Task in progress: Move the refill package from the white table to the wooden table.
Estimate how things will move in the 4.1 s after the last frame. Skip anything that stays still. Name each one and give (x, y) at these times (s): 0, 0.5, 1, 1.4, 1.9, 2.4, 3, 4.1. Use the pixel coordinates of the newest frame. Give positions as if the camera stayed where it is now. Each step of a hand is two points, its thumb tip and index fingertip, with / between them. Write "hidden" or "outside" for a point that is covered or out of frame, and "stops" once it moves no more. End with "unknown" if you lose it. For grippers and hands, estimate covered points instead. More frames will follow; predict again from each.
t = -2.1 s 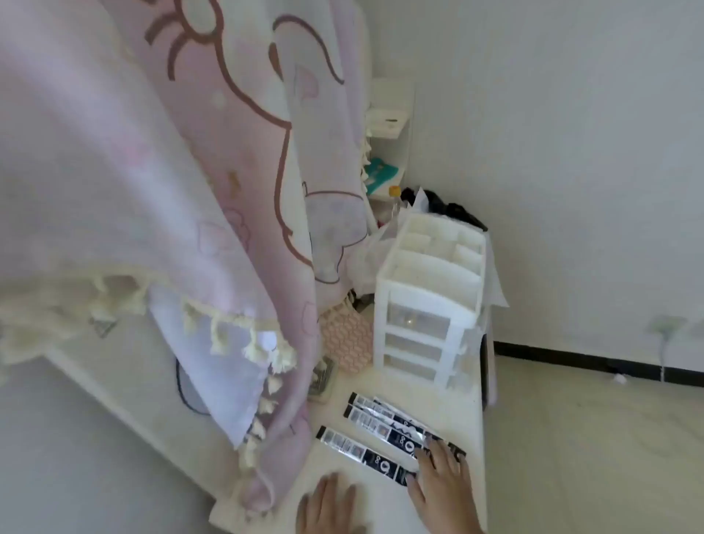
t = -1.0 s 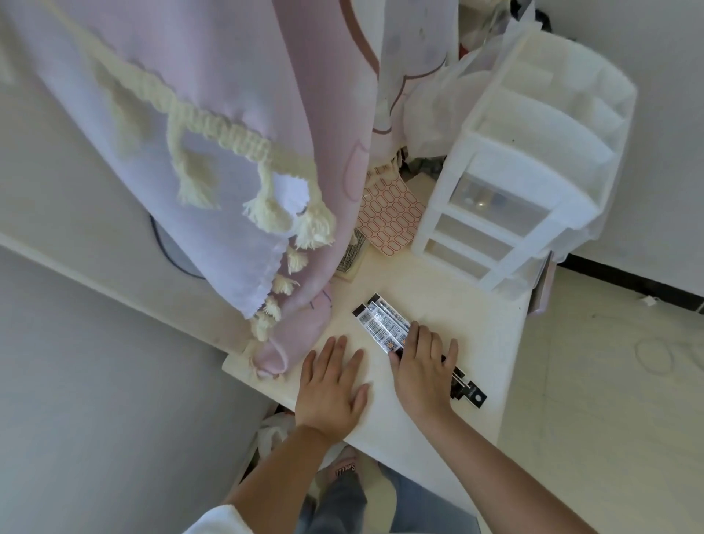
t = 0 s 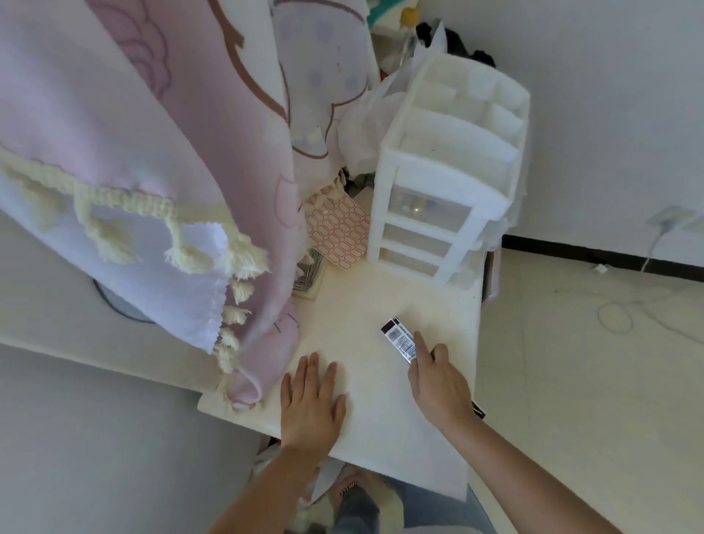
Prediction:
bunch of black-and-white refill packages: (431, 368) (666, 464) outside outside outside outside hidden hidden
left hand: (335, 376)/(327, 373) (588, 410)/(578, 391) outside outside outside outside unknown
right hand: (406, 386)/(412, 355) (638, 435)/(649, 412) outside outside outside outside unknown

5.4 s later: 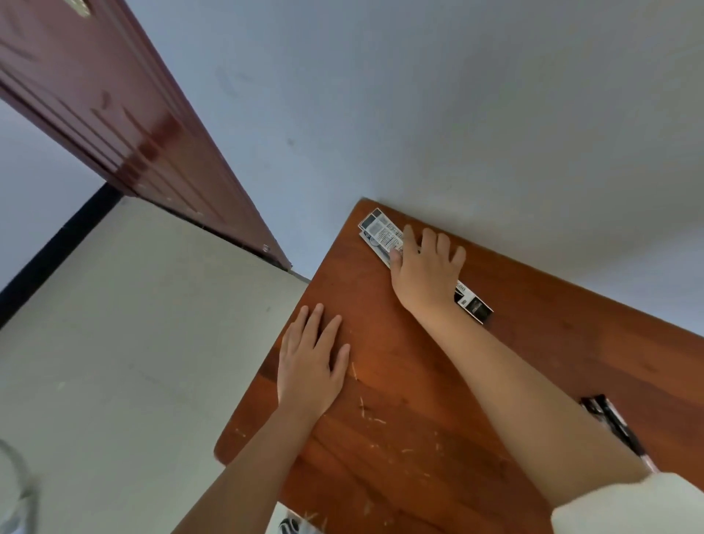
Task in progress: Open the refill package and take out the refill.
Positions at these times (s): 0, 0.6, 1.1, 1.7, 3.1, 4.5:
clear pen with black grip: hidden hidden hidden hidden (549, 472) (424, 411)
clear pen cap with black clip: hidden hidden hidden hidden (618, 480) (548, 431)
left hand: (346, 344)/(336, 331) (361, 353)/(340, 307) (380, 470)/(364, 414) (380, 476)/(366, 418) (530, 469)/(534, 451) (475, 412)/(484, 386)
right hand: (398, 250)/(412, 228) (395, 381)/(405, 353) (409, 496)/(420, 447) (557, 501)/(576, 467) (618, 486)/(630, 507) (556, 447)/(554, 431)

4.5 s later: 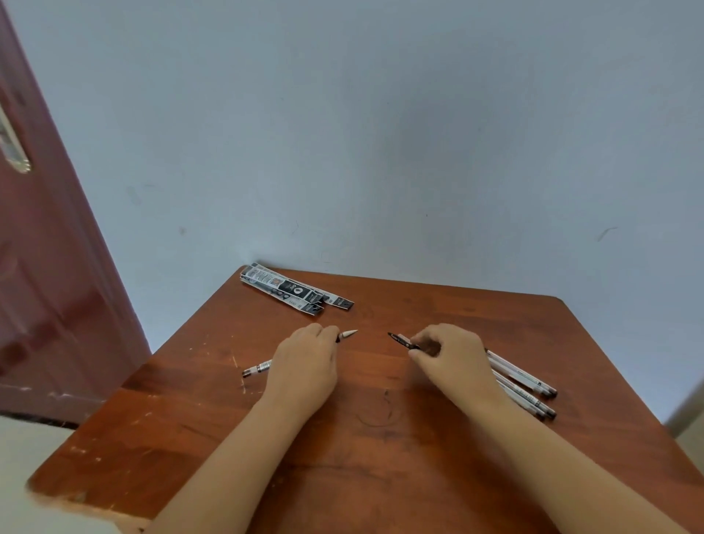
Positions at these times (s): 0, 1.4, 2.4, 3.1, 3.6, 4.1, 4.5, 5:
clear pen with black grip: (299, 355) (333, 369) (336, 387) (336, 385) (303, 363) (296, 349) (310, 355) (312, 370)
clear pen cap with black clip: (405, 341) (378, 323) stops
silver pen tip cone: (349, 334) (386, 365) (389, 363) (385, 369) (383, 357) (382, 346) stops
left hand: (337, 327)/(343, 315) (370, 370)/(372, 367) (374, 367)/(377, 364) (374, 374)/(377, 362) (329, 339)/(337, 329) (329, 335)/(334, 323) (318, 327)/(325, 316) (359, 372)/(364, 354)
right hand: (409, 340)/(405, 334) (378, 353)/(385, 382) (387, 349)/(385, 365) (382, 359)/(372, 360) (386, 332)/(385, 327) (382, 330)/(380, 323) (360, 338)/(349, 335) (364, 351)/(355, 348)

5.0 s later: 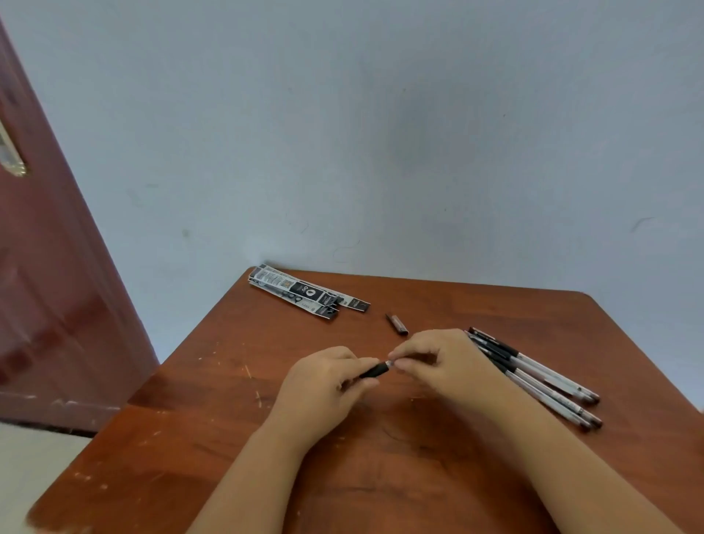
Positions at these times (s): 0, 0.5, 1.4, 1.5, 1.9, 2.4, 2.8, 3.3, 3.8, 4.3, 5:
clear pen with black grip: (339, 385) (348, 344) (401, 344) (414, 340) (455, 388) (443, 418) (438, 414) stops
clear pen with black grip: hidden hidden hidden hidden hidden hidden (538, 390) (476, 348) (471, 342) (395, 360) (383, 376)
clear pen cap with black clip: hidden hidden hidden hidden hidden hidden hidden (484, 283) (523, 312) (450, 346) (446, 359)
left hand: (385, 382)/(388, 361) (376, 330)/(378, 319) (375, 315)/(372, 289) (379, 319)/(377, 298) (370, 339)/(353, 310) (364, 361)/(346, 330) (364, 361)/(346, 328) (366, 359)/(348, 328) (365, 351)/(356, 328) (386, 349)/(396, 342) (409, 377)/(404, 369)
right hand: (388, 358)/(377, 354) (494, 288)/(488, 291) (429, 318)/(418, 320) (410, 337)/(400, 336) (441, 378)/(441, 374) (436, 383)/(449, 387) (496, 361)/(496, 359) (466, 330)/(478, 271) (500, 323)/(515, 295) (453, 347)/(441, 339) (451, 354)/(443, 348)

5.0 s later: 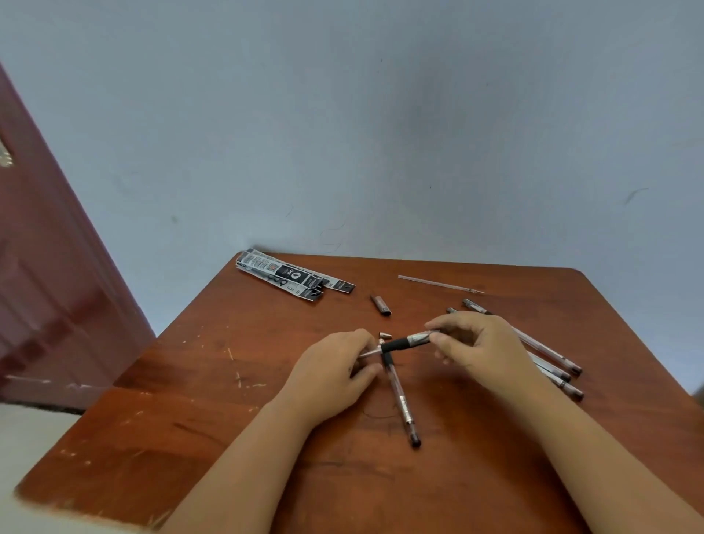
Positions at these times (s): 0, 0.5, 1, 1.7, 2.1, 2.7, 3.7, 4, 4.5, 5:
clear pen with black grip: (359, 356) (348, 358) (349, 359) (342, 354) (335, 355) (310, 333) (311, 332) (335, 339) (366, 363) (358, 352)
clear pen cap with black clip: (421, 338) (404, 351) (404, 351) (408, 343) (406, 341) (412, 287) (398, 301) stops
silver pen tip cone: hidden hidden hidden hidden hidden (358, 301) (356, 304) (389, 323) (406, 336) (424, 349)
left hand: (385, 356)/(381, 349) (385, 343)/(387, 330) (389, 349)/(388, 335) (394, 348)/(393, 348) (395, 345)/(391, 338) (336, 336)/(339, 308) (334, 302)/(339, 282) (362, 319)/(367, 305) (397, 358)/(403, 358) (387, 353)/(387, 347)
right hand: (427, 333)/(417, 327) (407, 343)/(397, 332) (408, 342)/(397, 333) (411, 339)/(402, 331) (417, 340)/(415, 334) (411, 285)/(412, 284) (395, 302)/(399, 301) (397, 291)/(391, 290) (410, 347)/(413, 358) (412, 350)/(408, 320)

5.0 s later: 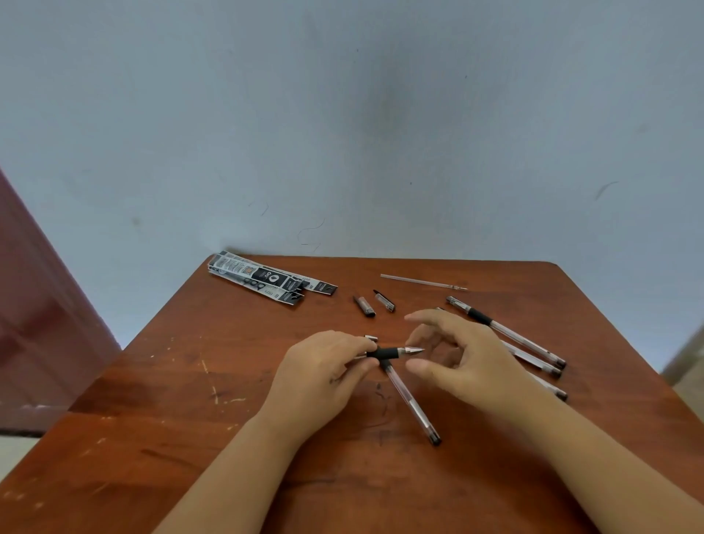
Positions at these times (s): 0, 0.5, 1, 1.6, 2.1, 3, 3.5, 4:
clear pen with black grip: (344, 358) (343, 360) (315, 343) (304, 345) (310, 343) (329, 357) (298, 340) (315, 350)
silver pen tip cone: (414, 351) (405, 355) (423, 328) (392, 320) (397, 322) stops
thin clear pen refill: hidden hidden hidden hidden hidden (395, 359) (444, 318) (427, 283)
left hand: (375, 357)/(374, 350) (377, 361)/(376, 355) (345, 323)/(349, 315) (332, 316)/(335, 307) (342, 324)/(346, 316) (358, 365)/(363, 350) (322, 335)/(325, 326) (339, 329)/(342, 317)
right hand: (401, 353)/(397, 323) (399, 343)/(384, 338) (421, 315)/(413, 303) (385, 309)/(388, 304) (398, 291)/(391, 284) (398, 352)/(397, 350) (466, 315)/(457, 318) (446, 274)/(444, 273)

